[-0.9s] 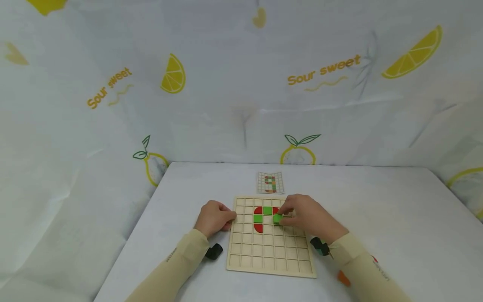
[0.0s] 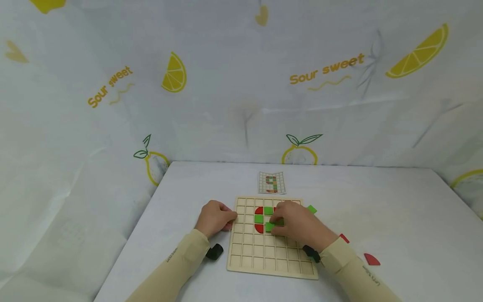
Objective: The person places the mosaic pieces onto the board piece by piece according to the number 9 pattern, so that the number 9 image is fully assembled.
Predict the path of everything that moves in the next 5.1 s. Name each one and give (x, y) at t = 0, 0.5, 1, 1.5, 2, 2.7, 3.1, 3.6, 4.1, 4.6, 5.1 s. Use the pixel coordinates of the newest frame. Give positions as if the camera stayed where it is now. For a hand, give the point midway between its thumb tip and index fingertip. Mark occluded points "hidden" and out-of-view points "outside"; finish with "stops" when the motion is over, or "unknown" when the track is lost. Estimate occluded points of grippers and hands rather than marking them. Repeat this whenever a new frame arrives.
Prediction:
orange square tile: hidden hidden hidden hidden (313, 221) (313, 219) (293, 218) (284, 224) (281, 227) stops
right hand: (278, 231) (277, 232) (278, 230) (314, 220) (322, 225) (320, 223) (300, 223) (291, 229) (288, 233) stops

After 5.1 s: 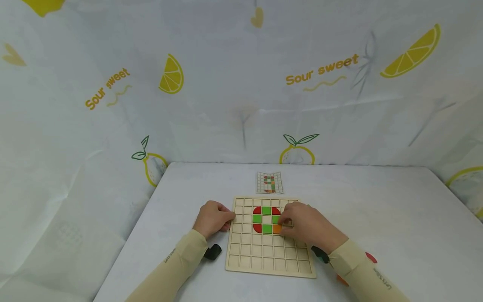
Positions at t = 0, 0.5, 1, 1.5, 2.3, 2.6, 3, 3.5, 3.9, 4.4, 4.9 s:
green square tile: (308, 209) (308, 209) (308, 209) (308, 208) (303, 214) (292, 223) (282, 233) (279, 240) stops
right hand: (286, 232) (298, 219) (319, 213) (317, 213) (312, 217) (301, 228) (291, 238) (287, 244) (286, 244) (312, 241) (337, 249)

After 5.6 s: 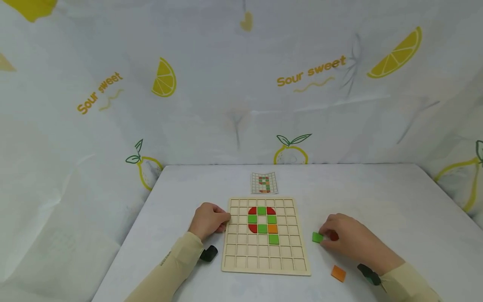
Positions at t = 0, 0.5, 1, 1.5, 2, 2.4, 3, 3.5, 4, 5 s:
green square tile: (318, 237) (303, 234) (283, 241) (275, 249) stops
red quarter-circle tile: (363, 253) (363, 253) (363, 253) (363, 253) (363, 253) (363, 253) (363, 253) (363, 253) (372, 258) (366, 258)
right hand: (326, 244) (311, 239) (292, 248) (284, 254) (282, 255) (284, 255) (338, 252) (370, 261) (376, 264) (369, 263)

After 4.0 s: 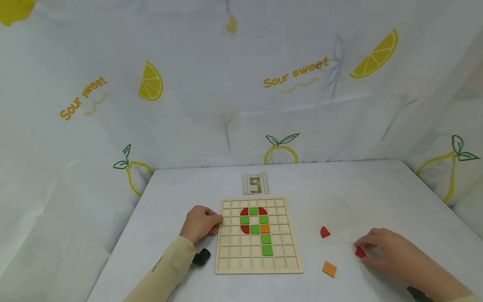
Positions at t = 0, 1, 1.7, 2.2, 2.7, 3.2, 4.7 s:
red quarter-circle tile: (361, 252) (355, 252) (298, 239) (272, 256) (267, 261) stops
right hand: (365, 258) (359, 257) (301, 247) (275, 263) (272, 267) (271, 267) (329, 271)

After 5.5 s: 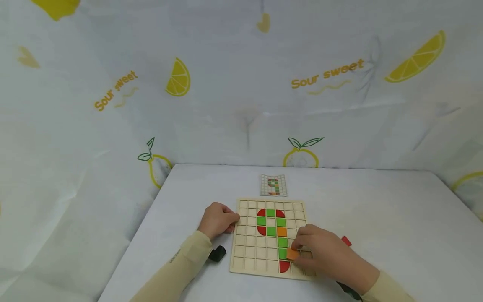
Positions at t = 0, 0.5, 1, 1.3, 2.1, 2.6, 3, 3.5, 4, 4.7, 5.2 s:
orange square tile: (293, 255) (275, 260) (273, 265) stops
red quarter-circle tile: (346, 241) (346, 241) (346, 241) (346, 241) (346, 241) (346, 241) (345, 242) (343, 240) (328, 235) (297, 236) (276, 241)
right hand: (299, 262) (282, 266) (280, 272) (280, 272) (314, 265) (350, 253) (353, 249) (351, 248) (335, 243) (303, 245) (283, 249)

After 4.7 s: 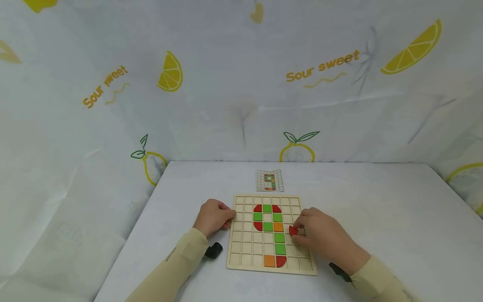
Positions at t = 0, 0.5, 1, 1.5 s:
red quarter-circle tile: (294, 231) (273, 237) (258, 250) (257, 258)
right hand: (300, 240) (280, 244) (267, 257) (265, 262)

